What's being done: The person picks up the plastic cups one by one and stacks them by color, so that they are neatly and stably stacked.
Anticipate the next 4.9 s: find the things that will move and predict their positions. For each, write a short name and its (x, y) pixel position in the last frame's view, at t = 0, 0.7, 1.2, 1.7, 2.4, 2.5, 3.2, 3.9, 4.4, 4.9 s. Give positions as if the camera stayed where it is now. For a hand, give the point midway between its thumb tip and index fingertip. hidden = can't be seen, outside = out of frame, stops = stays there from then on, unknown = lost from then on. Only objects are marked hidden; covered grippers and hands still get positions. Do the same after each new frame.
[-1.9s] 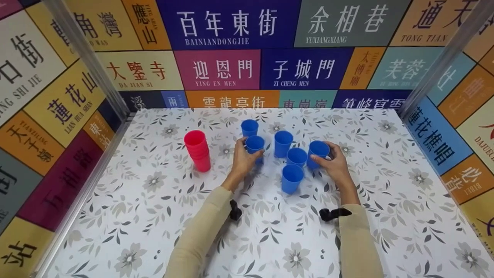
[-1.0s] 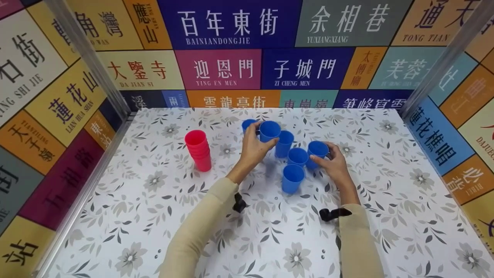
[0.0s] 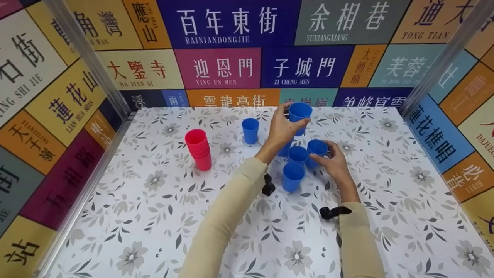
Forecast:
blue plastic cup: (299, 118) (315, 128) (320, 136) (316, 148) stops
left hand: (305, 108) (320, 118) (326, 126) (326, 128) (306, 116) (300, 114) (265, 105) (256, 115) (254, 121) (257, 122)

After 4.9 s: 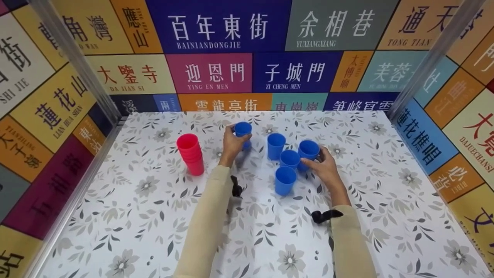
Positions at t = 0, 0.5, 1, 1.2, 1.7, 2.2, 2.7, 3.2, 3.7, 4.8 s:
blue plastic cup: (243, 134) (252, 128) (269, 120) (280, 120) (300, 123) (309, 131) (309, 148) stops
left hand: (249, 127) (258, 121) (276, 111) (286, 111) (305, 114) (316, 122) (313, 125) (288, 118) (275, 130) (280, 138)

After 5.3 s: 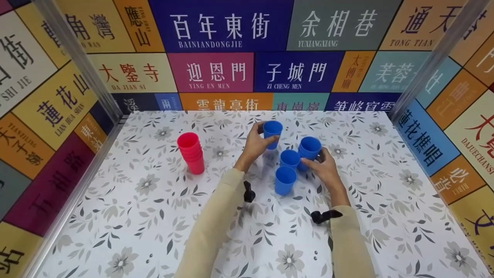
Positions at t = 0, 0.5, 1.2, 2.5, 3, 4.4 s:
blue plastic cup: (272, 134) (276, 127) (298, 124) (310, 145) stops
left hand: (277, 126) (282, 118) (302, 114) (318, 124) (307, 132) (287, 153)

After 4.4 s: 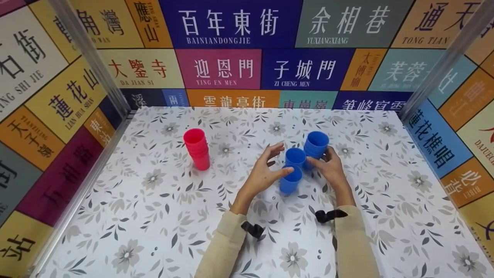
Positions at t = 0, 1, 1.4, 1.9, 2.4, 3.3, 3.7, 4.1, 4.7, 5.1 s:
blue plastic cup: (290, 180) (290, 179) (290, 178) (290, 178) (289, 172) (307, 133) (314, 119) (319, 121) (318, 139) (318, 139)
left hand: (293, 152) (295, 166) (297, 168) (298, 171) (296, 162) (315, 123) (320, 109) (327, 111) (322, 119) (311, 128)

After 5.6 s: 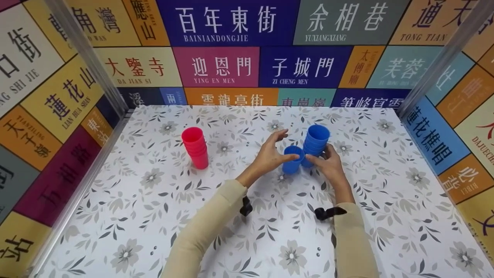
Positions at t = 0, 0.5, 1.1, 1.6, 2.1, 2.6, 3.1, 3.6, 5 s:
blue plastic cup: (292, 160) (292, 160) (294, 160) (294, 160) (287, 151) (285, 133) (297, 120) (306, 114) (319, 133)
left hand: (298, 139) (296, 149) (297, 153) (299, 153) (293, 144) (291, 125) (302, 109) (311, 103) (307, 113)

